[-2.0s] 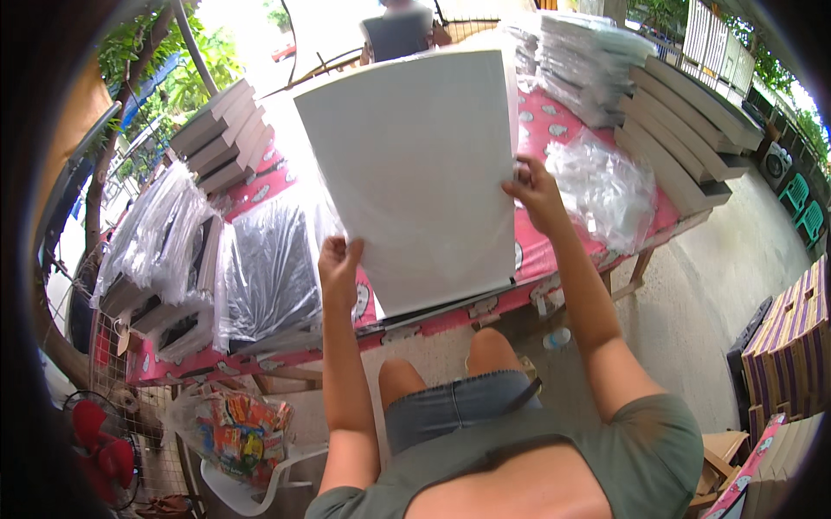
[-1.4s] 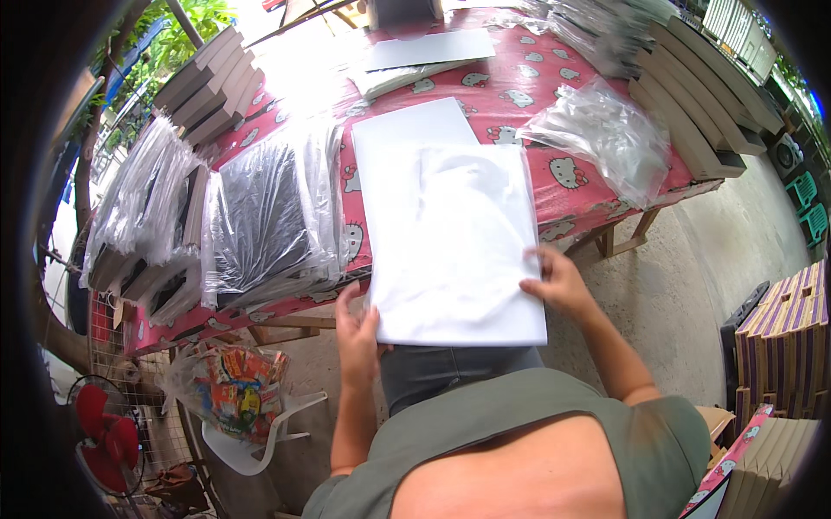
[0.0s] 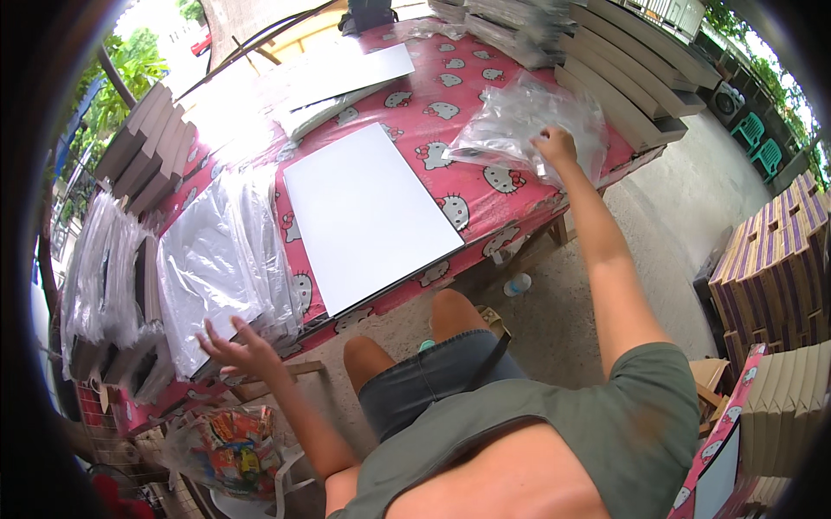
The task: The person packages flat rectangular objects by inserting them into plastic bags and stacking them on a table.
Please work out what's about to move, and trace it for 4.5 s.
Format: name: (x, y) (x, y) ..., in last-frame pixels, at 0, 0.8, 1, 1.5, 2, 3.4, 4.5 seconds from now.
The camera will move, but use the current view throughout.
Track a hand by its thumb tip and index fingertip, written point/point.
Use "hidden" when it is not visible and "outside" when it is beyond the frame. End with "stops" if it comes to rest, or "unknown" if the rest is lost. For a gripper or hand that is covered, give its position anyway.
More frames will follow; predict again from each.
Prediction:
clear plastic bag: (519, 130) (401, 262) (411, 279) (349, 292) (385, 334) (369, 348) (442, 319)
left hand: (229, 320)/(209, 317) (387, 267)/(333, 218) (384, 256)/(390, 248) (285, 333)/(292, 324) (346, 331)/(344, 317) (320, 322)/(311, 305) (367, 374)/(367, 359)
right hand: (535, 136)/(542, 135) (437, 217)/(426, 219) (440, 216)/(424, 216) (597, 62)/(617, 42) (384, 338)/(359, 310) (369, 323)/(364, 307) (466, 250)/(450, 258)

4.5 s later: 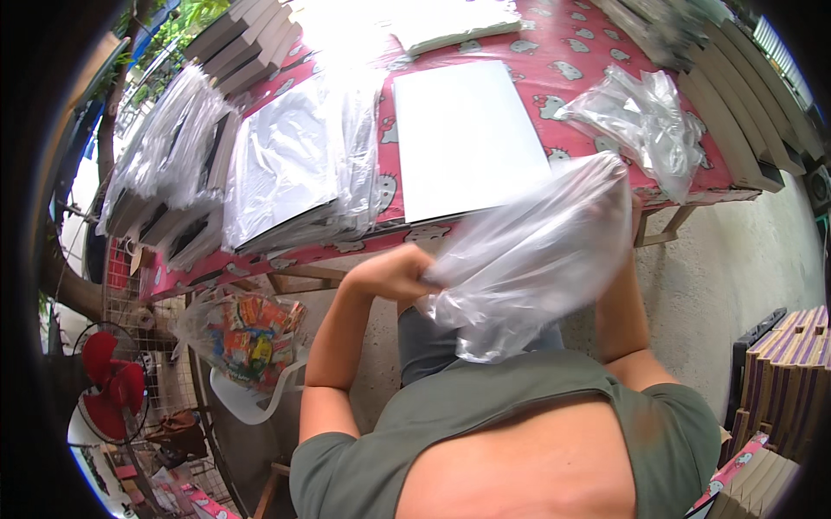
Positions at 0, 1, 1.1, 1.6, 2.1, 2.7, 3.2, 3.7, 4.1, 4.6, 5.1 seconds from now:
flat black-and-white board: (466, 138) (477, 139) (482, 153) (489, 165) (407, 46) (410, 37) (495, 244) (494, 240) (286, 150) stops
clear plastic bag: (532, 257) (487, 222) (494, 238) (482, 210) (398, 20) (402, 33) (482, 206) (494, 232) (286, 144) (294, 146) (294, 150)
left hand: (435, 286)/(441, 271) (420, 201)/(416, 209) (418, 223)/(414, 226) (301, 223)/(295, 189) (330, 94)/(322, 99) (344, 89)/(336, 87) (435, 288)/(408, 201) (396, 319)/(405, 305) (206, 225)/(198, 218) (279, 203)/(265, 195) (503, 196)/(480, 138)
right hand: (577, 200)/(559, 202) (564, 184)/(568, 172) (567, 206)/(567, 191) (693, 165)/(643, 115) (528, 59)/(525, 56) (511, 62)/(515, 58) (561, 244)/(562, 196) (566, 347)/(562, 310) (370, 200)/(362, 173) (532, 112)/(542, 105) (519, 171)/(519, 167)

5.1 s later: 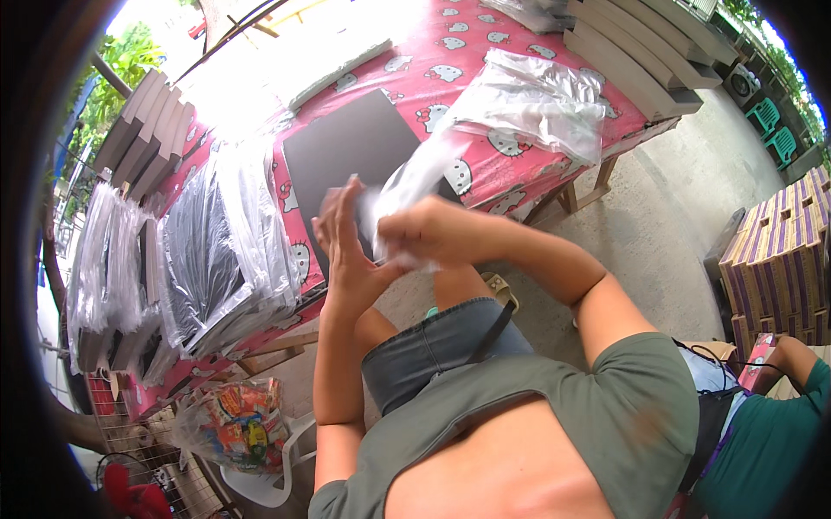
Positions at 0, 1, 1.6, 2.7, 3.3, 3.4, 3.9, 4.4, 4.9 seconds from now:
flat black-and-white board: (353, 156) (353, 156) (353, 156) (353, 156) (353, 156) (373, 178) (408, 243) (312, 108) (360, 211)
clear plastic bag: (409, 188) (388, 261) (416, 278) (388, 341) (402, 253) (399, 245) (437, 319) (303, 103) (353, 200)
left hand: (399, 237)/(356, 192) (331, 252)/(327, 236) (345, 249)/(368, 236) (267, 314)/(297, 278) (331, 288)/(323, 273) (332, 271)/(331, 265) (321, 355)/(310, 336) (252, 197)/(260, 198) (302, 266)/(284, 252)
right hand: (409, 205)/(409, 200) (413, 215)/(415, 204) (453, 214)/(456, 208) (476, 314)/(469, 313) (470, 203)/(469, 194) (469, 203)/(469, 196) (523, 259)/(504, 252) (414, 103)/(422, 117) (421, 175)/(431, 142)

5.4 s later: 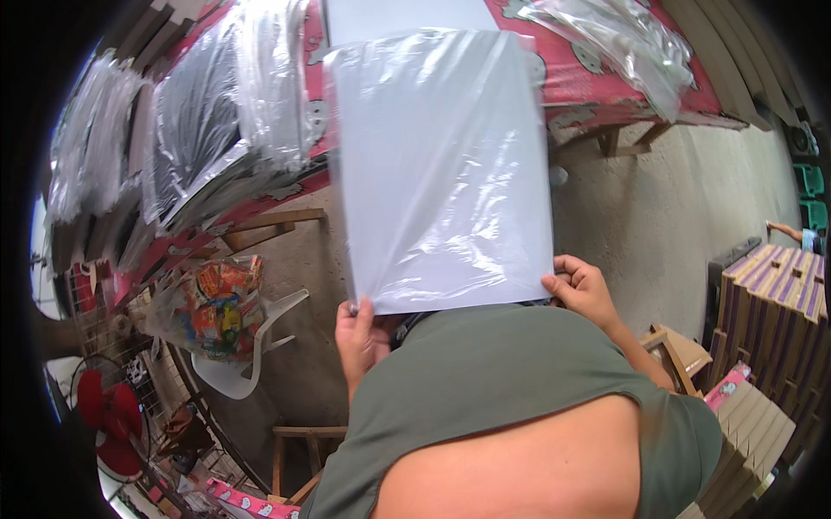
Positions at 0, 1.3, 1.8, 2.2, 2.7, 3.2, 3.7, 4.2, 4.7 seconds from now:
flat black-and-white board: (441, 175) (199, 122) stops
clear plastic bag: (441, 166) (203, 115) stops
clear plastic bag: hidden hidden (460, 45) (468, 105) (489, 180) (460, 176) (464, 208) (439, 223) (436, 220)
bunch of clear plastic bags: (621, 45) (656, 38) (555, 57) (757, 54) (660, 39) stops
left hand: (362, 299)/(364, 295) (282, 91)/(253, 79) (376, 33)/(387, 30) (299, 101)/(319, 94) (343, 126)/(351, 111) (362, 137)/(368, 136) (402, 203)/(412, 205) (307, 236)/(338, 203) (307, 222)/(329, 209)
right hand: (544, 278)/(543, 261) (606, 7)/(606, 3) (582, 27)/(572, 22) (715, 41)/(717, 39) (449, 139)/(442, 122) (496, 111)/(495, 113) (534, 187)/(521, 190) (552, 225)/(533, 221) (544, 200)/(529, 191)

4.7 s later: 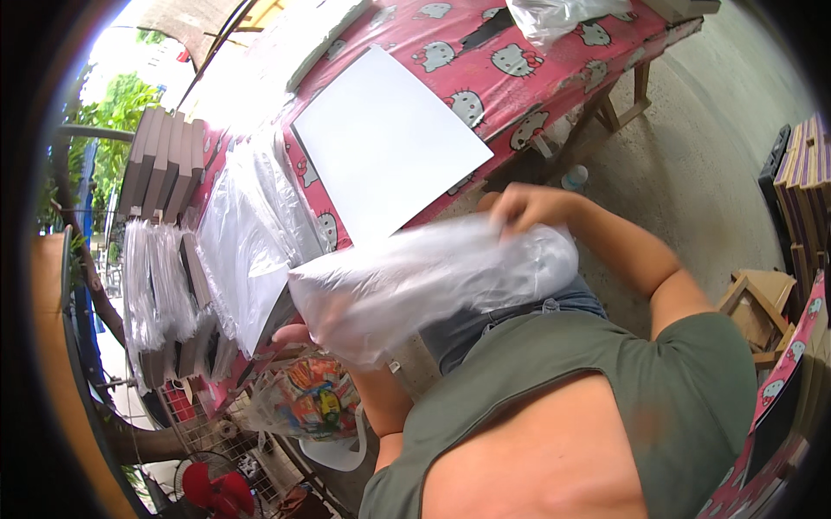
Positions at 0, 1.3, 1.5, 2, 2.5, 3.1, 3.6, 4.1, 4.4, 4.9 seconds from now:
flat black-and-white board: (387, 143) (237, 125) (287, 98) (324, 119) (406, 205) (340, 186) (239, 267) (226, 285) stops
clear plastic bag: (428, 285) (186, 119) (269, 88) (314, 115) (398, 187) (346, 180) (243, 259) (228, 277) stops
clear plastic bag: hidden hidden hidden hidden hidden hidden hidden (398, 152) (405, 191) (414, 204)
bunch of clear plastic bags: (561, 16) (561, 16) (561, 16) (561, 16) (561, 16) (561, 16) outside (467, 139) (429, 157) (367, 113)
left hand: (338, 319)/(350, 306) (166, 255)/(161, 231) (272, 203)/(274, 196) (311, 253)/(312, 254) (331, 306)/(338, 286) (281, 323)/(279, 310) (240, 356)/(244, 374) (347, 128)/(346, 122) (324, 149)/(323, 148) (321, 187)/(295, 172)
right hand: (514, 227)/(498, 225) outside (380, 46)/(394, 52) (438, 131)/(435, 111) (485, 254)/(481, 250) (546, 136)/(546, 130) outside (357, 107)/(350, 91) (385, 82)/(392, 83) (382, 83)/(378, 85)

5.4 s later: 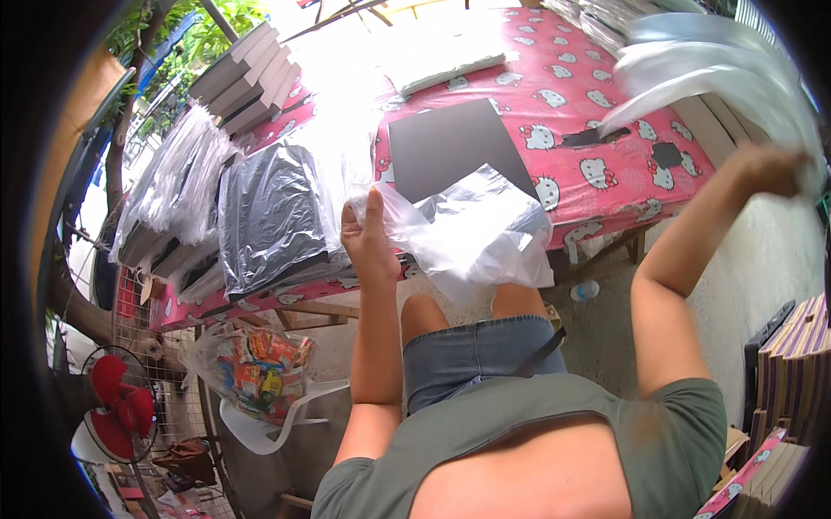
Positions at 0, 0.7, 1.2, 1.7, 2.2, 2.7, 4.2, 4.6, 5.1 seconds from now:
flat black-and-white board: (448, 149) (448, 149) (448, 149) (448, 149) (448, 149) (448, 149) (483, 230) (485, 212) (454, 124)
clear plastic bag: (467, 236) (495, 273) (488, 313) (439, 337) (465, 332) (463, 311) (483, 310) (474, 251) (448, 103)
bunch of clear plastic bags: (714, 78) (618, 127) stops
left hand: (375, 193)/(376, 196) (459, 252)/(458, 238) (450, 268)/(458, 271) (350, 324)/(365, 317) (351, 339)/(375, 330) (362, 307)/(383, 298) (398, 320)/(394, 309) (334, 257)/(328, 221) (370, 167)/(363, 157)
right hand: (716, 89)/(714, 79) (486, 273)/(487, 256) (520, 312)/(516, 315) (537, 314)/(518, 320) (555, 317)/(535, 314) (550, 335)/(537, 328) (557, 288)/(560, 269) (596, 208)/(578, 197) (553, 139)/(553, 136)

